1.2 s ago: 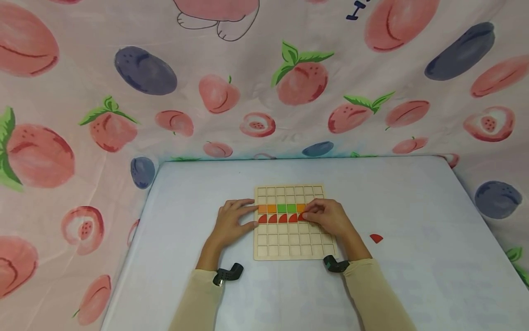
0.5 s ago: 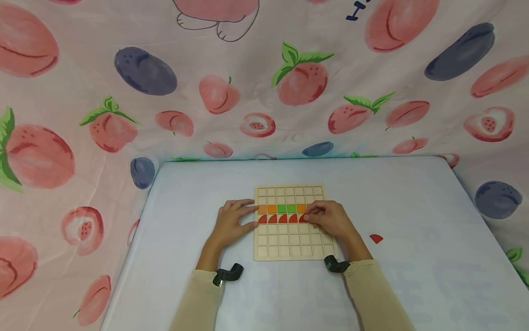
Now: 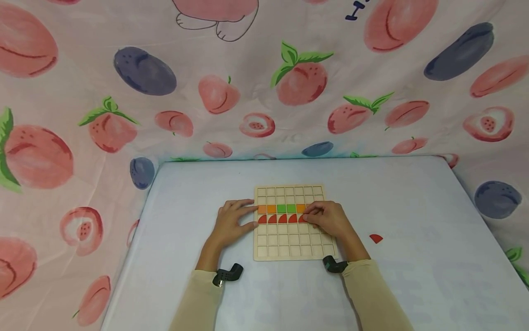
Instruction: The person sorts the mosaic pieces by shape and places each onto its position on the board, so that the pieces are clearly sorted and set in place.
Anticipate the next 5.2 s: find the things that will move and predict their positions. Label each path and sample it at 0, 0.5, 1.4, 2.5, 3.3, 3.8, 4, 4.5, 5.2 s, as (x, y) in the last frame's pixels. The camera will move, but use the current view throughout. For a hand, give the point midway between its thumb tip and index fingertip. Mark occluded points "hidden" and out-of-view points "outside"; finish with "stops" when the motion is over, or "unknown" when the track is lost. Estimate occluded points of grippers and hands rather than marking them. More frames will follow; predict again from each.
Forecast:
red quarter-circle mosaic piece: (376, 238) (376, 238) hidden (375, 239) (373, 232) (369, 229) (368, 229) (363, 227) (354, 223)
right hand: (305, 215) (305, 216) (325, 218) (374, 232) (374, 232) (371, 229) (369, 229) (364, 228) (355, 224)

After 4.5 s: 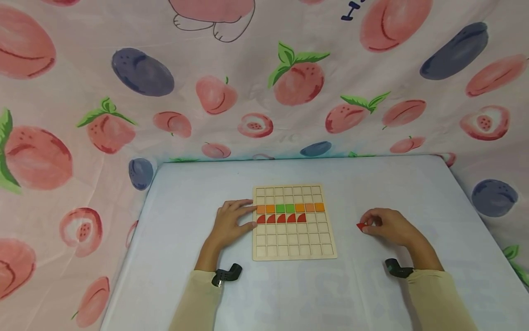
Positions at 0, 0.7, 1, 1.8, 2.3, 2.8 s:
red quarter-circle mosaic piece: (361, 226) (353, 222) (341, 219) (318, 217) (313, 217) (311, 217)
right hand: (363, 227) (353, 223) (338, 218) (319, 215) (314, 214) (314, 213)

